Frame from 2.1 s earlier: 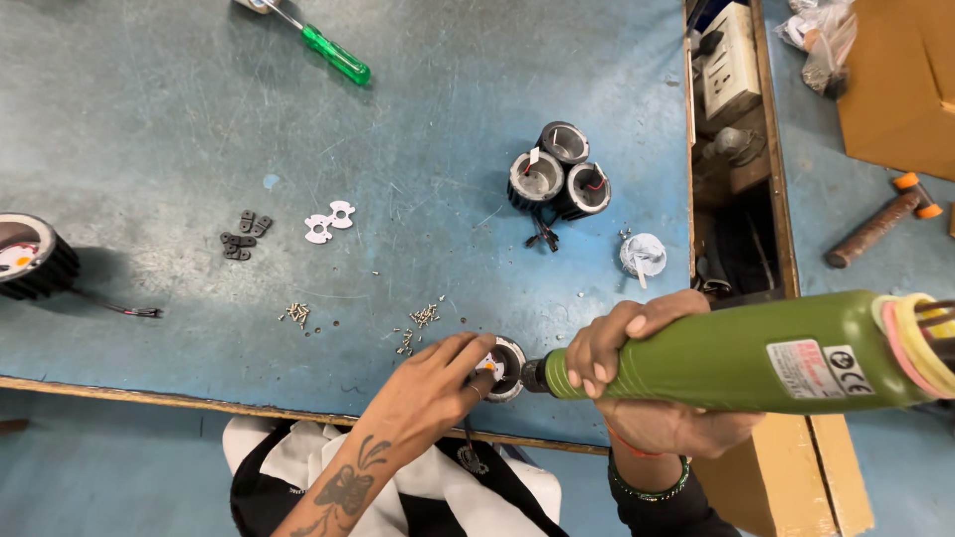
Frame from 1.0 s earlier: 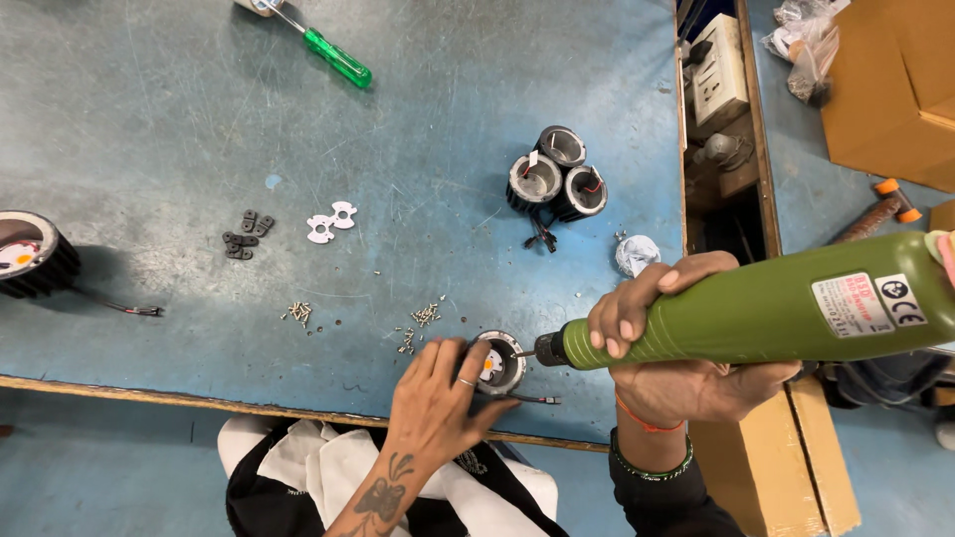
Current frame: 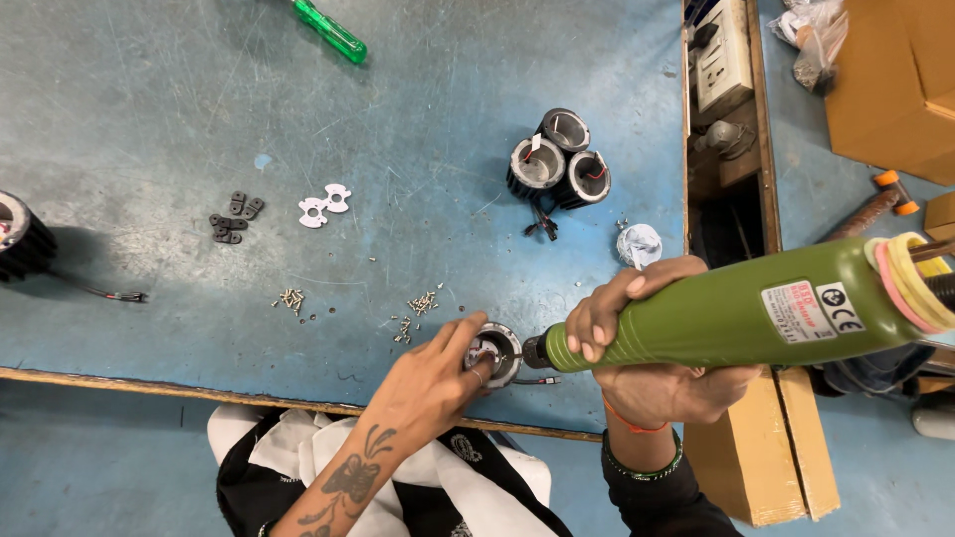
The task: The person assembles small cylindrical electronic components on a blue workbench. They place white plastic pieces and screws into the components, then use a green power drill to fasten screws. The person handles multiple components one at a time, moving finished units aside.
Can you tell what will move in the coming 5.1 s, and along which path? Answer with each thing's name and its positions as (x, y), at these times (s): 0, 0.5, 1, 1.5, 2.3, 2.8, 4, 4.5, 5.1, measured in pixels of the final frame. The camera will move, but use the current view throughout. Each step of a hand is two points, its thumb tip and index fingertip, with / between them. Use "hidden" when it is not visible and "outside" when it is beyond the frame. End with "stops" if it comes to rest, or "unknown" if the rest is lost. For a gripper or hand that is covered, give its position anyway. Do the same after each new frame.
green electric screwdriver: (739, 315) (702, 316) (690, 319) (681, 318) (663, 328) (640, 319) (934, 295) stops
black finned cylindrical lamp housing: (491, 357) (491, 356) (492, 356) (495, 353) (486, 357) (491, 359) (497, 389) (513, 410) (501, 414)
left hand: (471, 386)/(483, 367) (469, 384)/(488, 365) (468, 382)/(485, 364) (469, 385)/(489, 366) (500, 389)/(467, 309) (493, 395)/(484, 318) (494, 412)/(469, 360) (497, 429)/(490, 376) (489, 424)/(470, 395)
right hand: (772, 371)/(645, 296) (735, 370)/(622, 300) (726, 374)/(613, 302) (716, 374)/(601, 306) (700, 384)/(589, 312) (669, 380)/(567, 302) (665, 421)/(714, 423) (538, 420)/(522, 366) (519, 429)/(491, 365)

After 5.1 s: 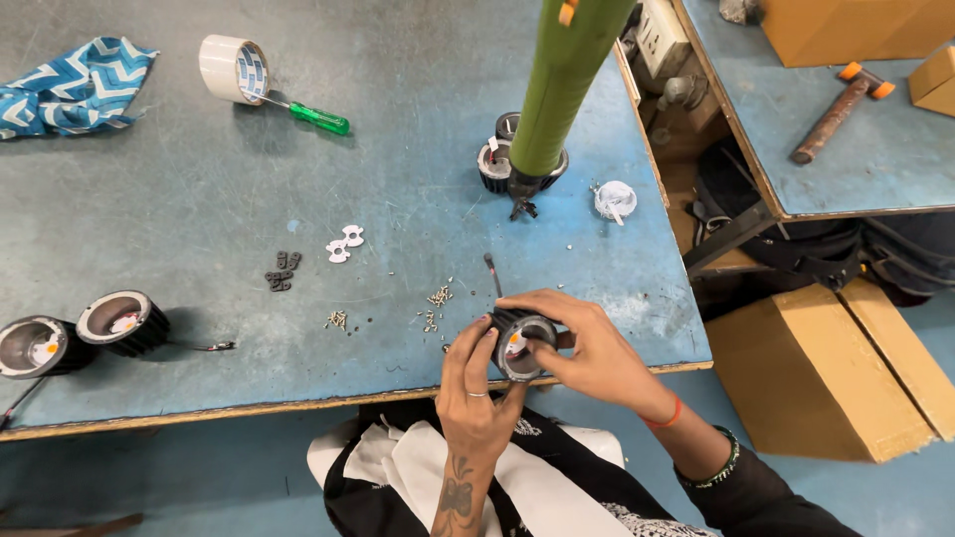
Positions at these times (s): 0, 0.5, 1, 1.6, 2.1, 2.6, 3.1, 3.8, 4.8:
black finned cylindrical lamp housing: (522, 343) (526, 341) (537, 340) (473, 316) (514, 339) (512, 337) (516, 331) (529, 330) (517, 326)
left hand: (521, 362)/(490, 329) (522, 365)/(491, 328) (520, 367)/(512, 324) (500, 338)/(443, 298) (543, 359)/(492, 306) (536, 349)/(496, 304) (535, 352)/(493, 308) (539, 354)/(514, 299) (532, 345)/(532, 312)
right hand: (540, 350)/(501, 305) (535, 349)/(506, 306) (529, 351)/(521, 304) (554, 354)/(540, 329) (539, 334)/(530, 318) (532, 331)/(529, 324) (533, 317)/(523, 309) (544, 311)/(534, 302) (505, 291)/(483, 285)

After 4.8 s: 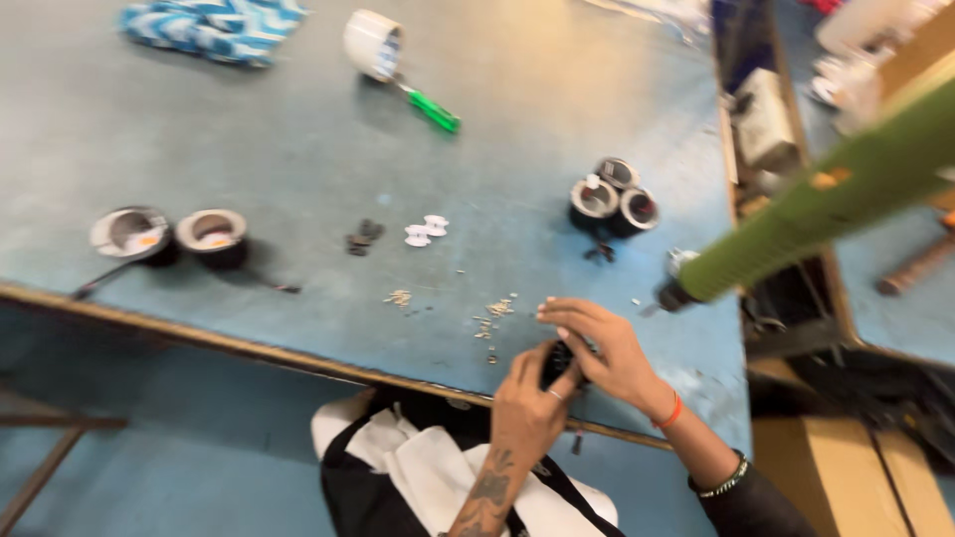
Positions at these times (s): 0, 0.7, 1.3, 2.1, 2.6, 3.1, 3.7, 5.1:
small black plastic clip: hidden (365, 229) (599, 331) (586, 352) (581, 362) stops
left hand: (571, 388)/(583, 356) (584, 383)/(584, 359) (583, 374)/(588, 350) (573, 386)/(580, 364) (575, 388)/(582, 369) (569, 387)/(581, 370) (572, 387)/(581, 369) (567, 393)/(578, 378)
right hand: (564, 327)/(545, 315) (385, 233)/(371, 231) (605, 329)/(599, 320) (600, 356)/(592, 342) (600, 368)/(590, 362) (597, 369)/(585, 360) (591, 362)/(583, 346) (593, 370)/(584, 363)

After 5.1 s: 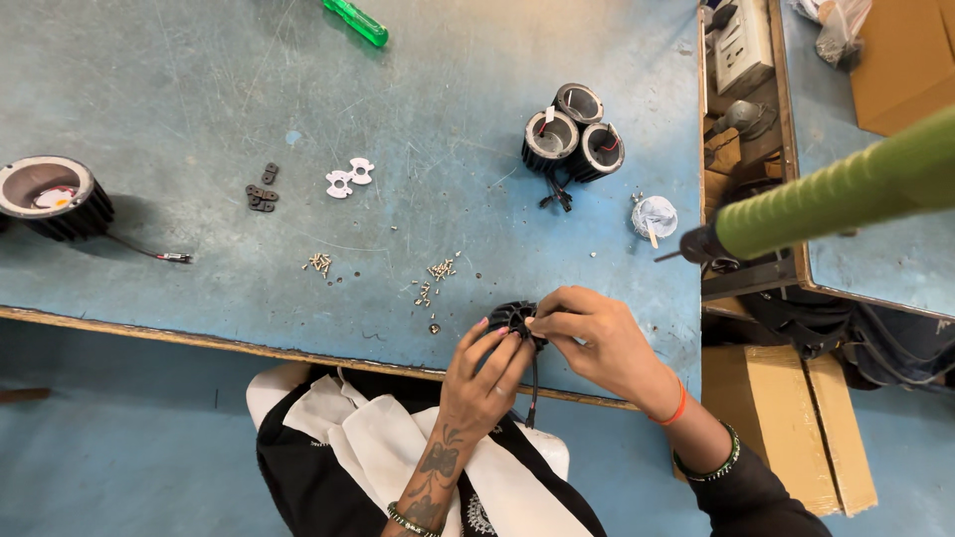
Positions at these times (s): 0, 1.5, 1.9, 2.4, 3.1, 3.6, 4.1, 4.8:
green electric screwdriver: (851, 191) (851, 191) (851, 191) (851, 191) (851, 191) (851, 191) (818, 140) (769, 63)
small metal screw: hidden hidden hidden hidden (455, 265) hidden hidden (567, 219)
left hand: (518, 356)/(529, 341) (543, 339)/(529, 323) (534, 336)/(531, 318) (541, 338)/(531, 320) (535, 338)/(530, 321) (539, 323)/(532, 311) (537, 327)/(530, 313) (534, 343)/(524, 323)
right hand: (544, 334)/(534, 327) (450, 248)/(440, 239) (342, 159)/(330, 155) (408, 222)/(399, 215) (463, 272)/(459, 262) (526, 239)/(523, 227) (588, 254)/(582, 245) (565, 239)/(566, 218)

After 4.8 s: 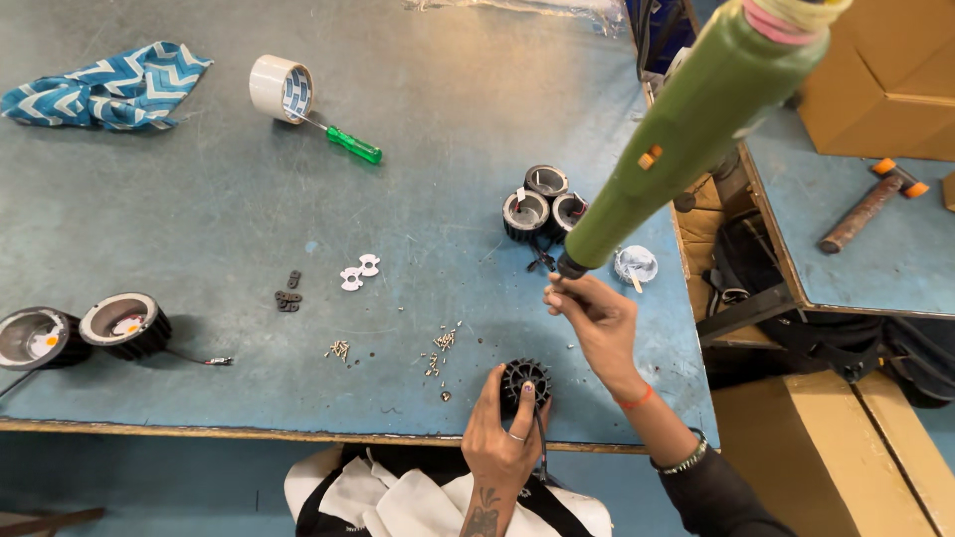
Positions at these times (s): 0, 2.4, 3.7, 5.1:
green electric screwdriver: (679, 134) (666, 167) (768, 258) (687, 316)
black finned cylindrical lamp housing: (524, 388) (518, 361) (519, 391) (515, 391)
small metal screw: (554, 279) hidden (589, 377) (527, 383)
left hand: (544, 398)/(528, 379) (531, 338)/(507, 327) (545, 393)/(525, 373) (545, 401)/(528, 379)
right hand: (554, 297)/(553, 278) (563, 313)/(570, 297) (760, 325)/(705, 224) (723, 366)/(616, 315)

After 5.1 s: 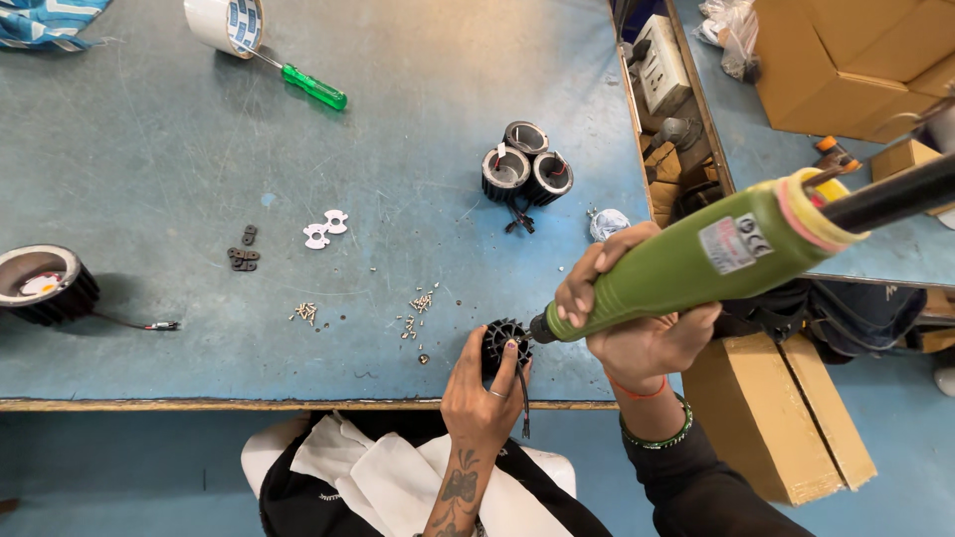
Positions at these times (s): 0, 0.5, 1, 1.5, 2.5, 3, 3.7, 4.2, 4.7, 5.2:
green electric screwdriver: (694, 264) (625, 273) (604, 269) (737, 249) (726, 238) (729, 245) (731, 244) (734, 252) (736, 280) (731, 282)
small metal screw: hidden hidden hidden hidden hidden hidden hidden (396, 274) (487, 376) (494, 376)
left hand: (524, 360)/(511, 338) (525, 362)/(513, 339) (526, 360)/(511, 339) (520, 371)/(505, 337) (399, 313)/(399, 309) (361, 300)/(364, 292) (362, 283)/(358, 274) (391, 280)/(388, 281) (471, 366)/(457, 359) (478, 372)/(467, 351)
right hand: (724, 313)/(612, 269) (646, 328)/(560, 273) (633, 320)/(548, 276) (768, 295)/(640, 257) (768, 293)/(640, 247) (777, 299)/(648, 261) (781, 298)/(649, 259) (797, 304)/(654, 266) (820, 335)/(636, 296) (816, 339)/(627, 295)

